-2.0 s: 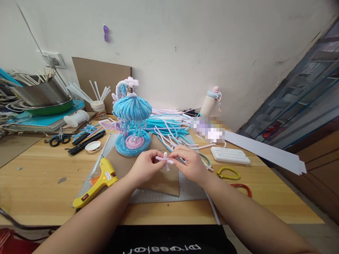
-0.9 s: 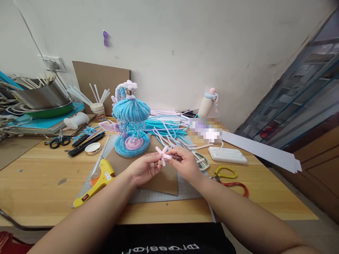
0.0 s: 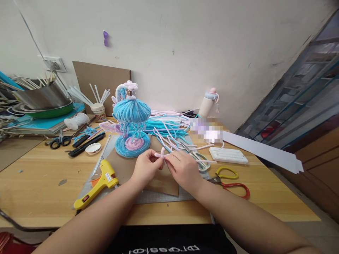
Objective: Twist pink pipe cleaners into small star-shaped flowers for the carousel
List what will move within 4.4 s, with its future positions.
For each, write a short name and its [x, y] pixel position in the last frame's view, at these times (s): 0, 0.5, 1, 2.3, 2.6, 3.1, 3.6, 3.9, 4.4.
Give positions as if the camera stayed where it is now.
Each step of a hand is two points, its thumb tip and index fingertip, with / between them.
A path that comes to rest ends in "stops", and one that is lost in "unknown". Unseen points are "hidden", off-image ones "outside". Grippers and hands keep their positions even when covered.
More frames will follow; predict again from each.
pink pipe cleaner star flower: [162, 155] [162, 156] [165, 161] [165, 160] [165, 163] [164, 161] [163, 158] [163, 158] [161, 154]
left hand: [165, 157]/[160, 160] [165, 158]/[164, 160] [168, 159]/[169, 165] [166, 159]/[168, 161] [167, 164]/[165, 164] [166, 163]/[163, 164] [166, 157]/[165, 160] [166, 158]/[165, 161] [162, 154]/[162, 155]
right hand: [168, 161]/[166, 163] [166, 162]/[164, 163] [168, 162]/[168, 163] [168, 164]/[169, 167] [169, 161]/[172, 165] [168, 162]/[167, 164] [168, 160]/[163, 160] [169, 161]/[165, 161] [164, 165]/[163, 171]

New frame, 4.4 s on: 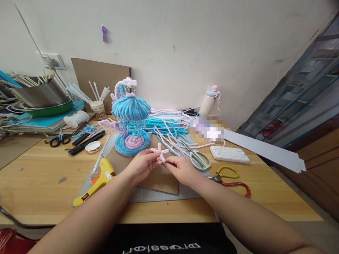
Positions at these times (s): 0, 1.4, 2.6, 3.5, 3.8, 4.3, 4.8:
right hand: [164, 164]/[163, 170] [164, 160]/[160, 159] [167, 158]/[169, 162] [167, 155]/[168, 159] [167, 156]/[168, 160] [168, 157]/[166, 160] [168, 156]/[165, 157]

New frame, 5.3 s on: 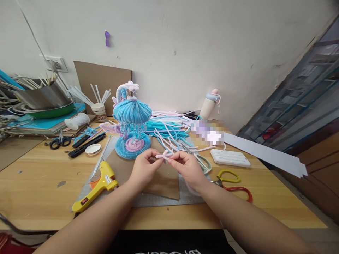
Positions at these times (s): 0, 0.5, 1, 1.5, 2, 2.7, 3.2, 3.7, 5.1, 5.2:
left hand: [164, 158]/[162, 158] [168, 160]/[167, 161] [165, 158]/[166, 159] [167, 160]/[165, 160] [169, 161]/[166, 162] [164, 155]/[162, 158] [164, 157]/[166, 154] [169, 161]/[168, 161] [163, 155]/[164, 158] [162, 156]/[165, 156]
right hand: [168, 160]/[169, 161] [176, 158]/[168, 158] [170, 160]/[165, 161] stops

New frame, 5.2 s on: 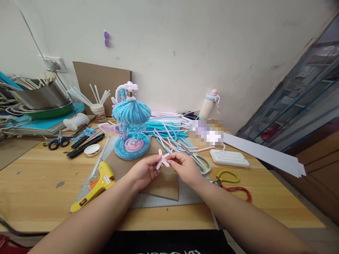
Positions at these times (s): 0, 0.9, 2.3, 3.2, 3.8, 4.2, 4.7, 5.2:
left hand: [162, 157]/[164, 157] [168, 162]/[167, 163] [163, 156]/[162, 160] [163, 158]/[165, 157] [168, 163]/[165, 164] [166, 163]/[164, 166] [164, 156]/[162, 159] [162, 157]/[164, 157]

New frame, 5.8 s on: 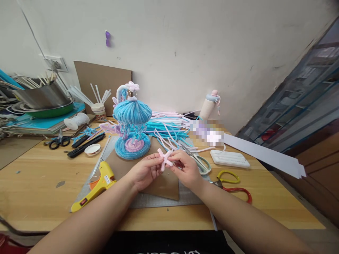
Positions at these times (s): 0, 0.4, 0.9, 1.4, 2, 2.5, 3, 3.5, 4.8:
pink pipe cleaner star flower: [165, 159] [166, 161] [164, 166] [166, 164] [168, 162] [167, 161] [165, 163] [166, 161] [165, 159]
left hand: [165, 158]/[165, 157] [166, 161]/[166, 161] [166, 161]/[168, 165] [166, 160]/[170, 163] [168, 161]/[165, 165] [167, 159]/[166, 166] [164, 156]/[165, 165] [165, 157]/[167, 163] [169, 159]/[168, 160]

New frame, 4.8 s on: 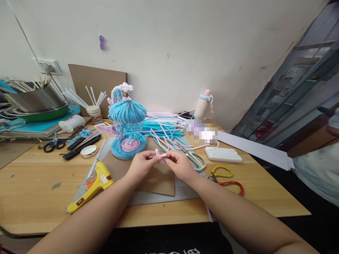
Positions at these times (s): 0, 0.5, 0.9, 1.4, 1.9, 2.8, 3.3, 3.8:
pink pipe cleaner star flower: [160, 156] [158, 157] [162, 155] [163, 156] [162, 156] [163, 156] [168, 149] [164, 156]
left hand: [164, 156]/[163, 157] [164, 158]/[160, 162] [161, 155]/[161, 156] [160, 153]/[160, 156] [162, 155]/[161, 159] [161, 157]/[161, 156] [152, 152]/[150, 149] [160, 153]/[161, 156]
right hand: [164, 159]/[162, 160] [161, 161]/[163, 164] [166, 154]/[166, 161] [164, 155]/[163, 163] [162, 157]/[163, 161] [163, 159]/[163, 152] [168, 151]/[168, 151] [163, 157]/[161, 158]

